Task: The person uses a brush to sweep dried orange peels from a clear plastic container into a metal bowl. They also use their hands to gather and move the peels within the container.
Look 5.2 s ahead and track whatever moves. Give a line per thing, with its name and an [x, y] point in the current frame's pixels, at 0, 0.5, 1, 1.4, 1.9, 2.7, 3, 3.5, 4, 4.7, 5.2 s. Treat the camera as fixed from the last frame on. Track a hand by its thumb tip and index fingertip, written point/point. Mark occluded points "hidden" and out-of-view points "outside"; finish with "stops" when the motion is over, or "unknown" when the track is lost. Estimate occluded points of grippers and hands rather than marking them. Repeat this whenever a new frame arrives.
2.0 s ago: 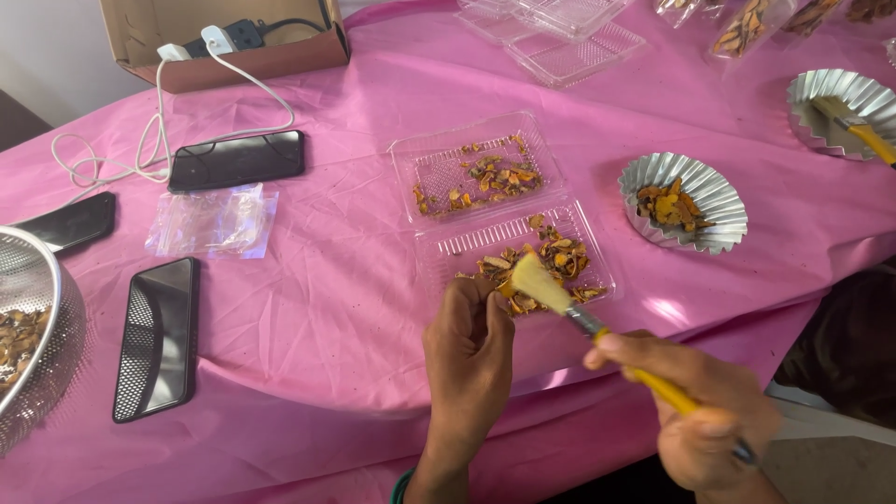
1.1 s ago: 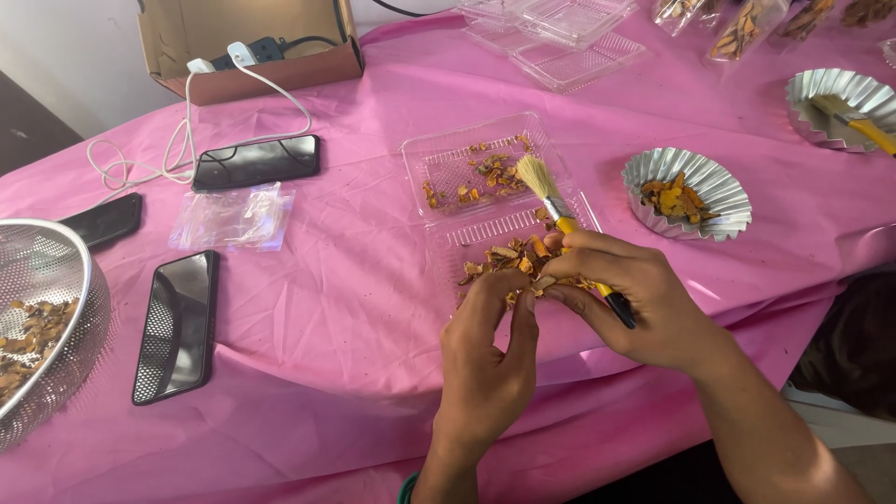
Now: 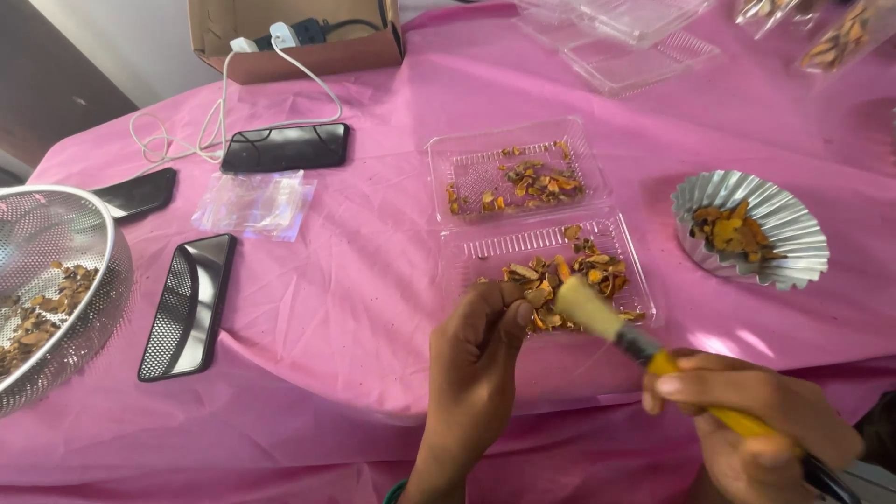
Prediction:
yellow-handled paintbrush: [686, 381] [646, 331] [838, 209] [619, 254] [599, 273] [557, 326] [667, 360] [636, 419] [569, 319] [571, 317] [652, 417]
dried orange peel piece: [512, 293] [591, 337] hidden hidden hidden hidden hidden hidden hidden hidden hidden
dried orange peel piece: hidden hidden hidden hidden [553, 266] [500, 310] [489, 308] [501, 308] [538, 346] [524, 324] [510, 314]
left hand: [525, 306]/[529, 323] [577, 352]/[588, 351] [481, 310]/[445, 274] [455, 334]/[447, 279] [471, 314]/[473, 301] [501, 321]/[496, 337] [495, 316]/[496, 329] [498, 322]/[494, 338] [525, 342]/[523, 364] [521, 343]/[521, 352] [508, 333]/[497, 348]
right hand: [698, 408]/[641, 407] [607, 360]/[620, 326] [775, 212]/[782, 205] [582, 295]/[570, 268] [554, 281]/[556, 279] [540, 352]/[522, 316] [735, 443]/[651, 322] [670, 452]/[617, 377] [545, 348]/[536, 329] [539, 332]/[532, 318] [637, 406]/[612, 367]

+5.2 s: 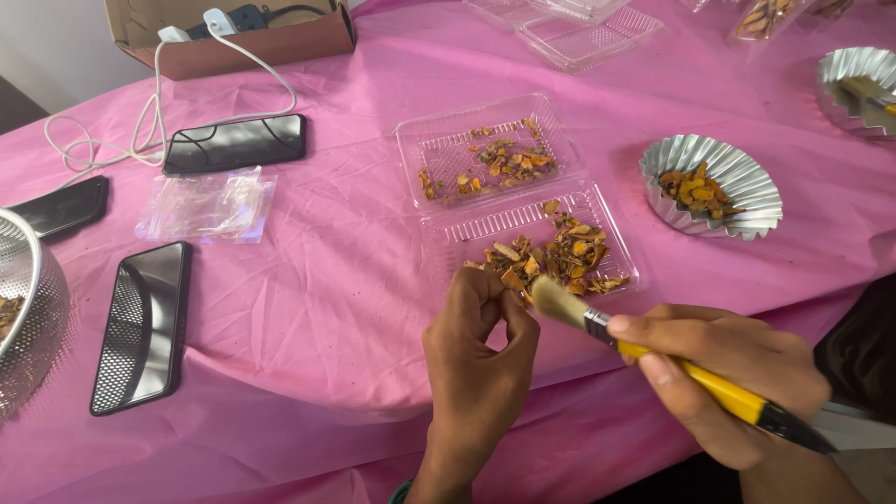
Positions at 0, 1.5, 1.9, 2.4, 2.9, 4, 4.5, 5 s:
yellow-handled paintbrush: [669, 360] [655, 210] [518, 242] [589, 250] [613, 279] [663, 347] [614, 283] [610, 277]
dried orange peel piece: hidden hidden hidden [524, 268] [541, 295] [521, 296] [544, 299] [552, 293]
left hand: [510, 302]/[503, 317] [439, 286]/[435, 259] [440, 286]/[439, 261] [508, 297]/[517, 307] [532, 307]/[528, 327] [522, 315]/[508, 337] [543, 312]/[535, 336] [542, 311]/[553, 308]
right hand: [652, 352]/[624, 318] [622, 248]/[588, 229] [498, 296]/[472, 280] [540, 283]/[532, 269] [564, 296]/[561, 299] [691, 359]/[640, 320] [589, 318]/[569, 284] [566, 310]/[555, 286]

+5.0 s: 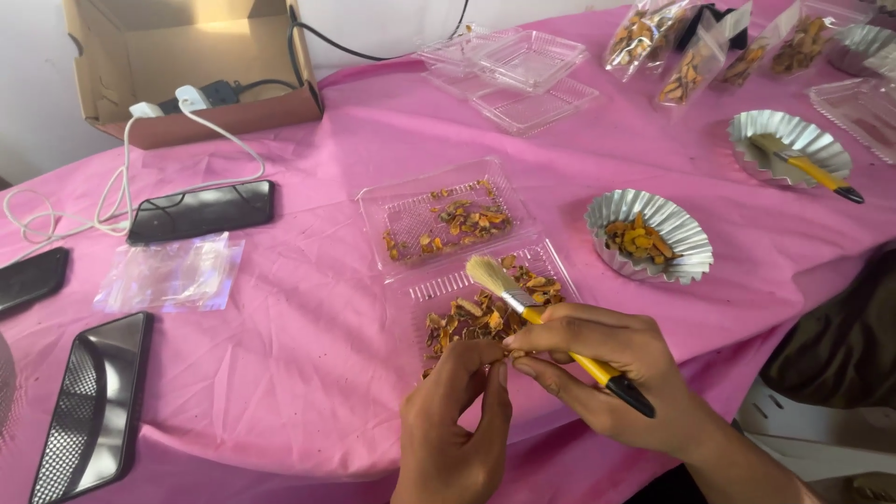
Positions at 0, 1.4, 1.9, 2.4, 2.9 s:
yellow-handled paintbrush: [557, 336] [601, 383] [725, 223] [590, 266] [550, 285]
dried orange peel piece: [507, 353] [523, 395] hidden hidden hidden
left hand: [500, 371]/[510, 367] [511, 408]/[514, 410] [414, 349]/[395, 328] [406, 342]/[402, 332] [407, 344]/[401, 327]
right hand: [521, 369]/[508, 346] [556, 429]/[552, 375] [677, 245]/[685, 231] [570, 321]/[542, 300] [539, 338]/[520, 334]

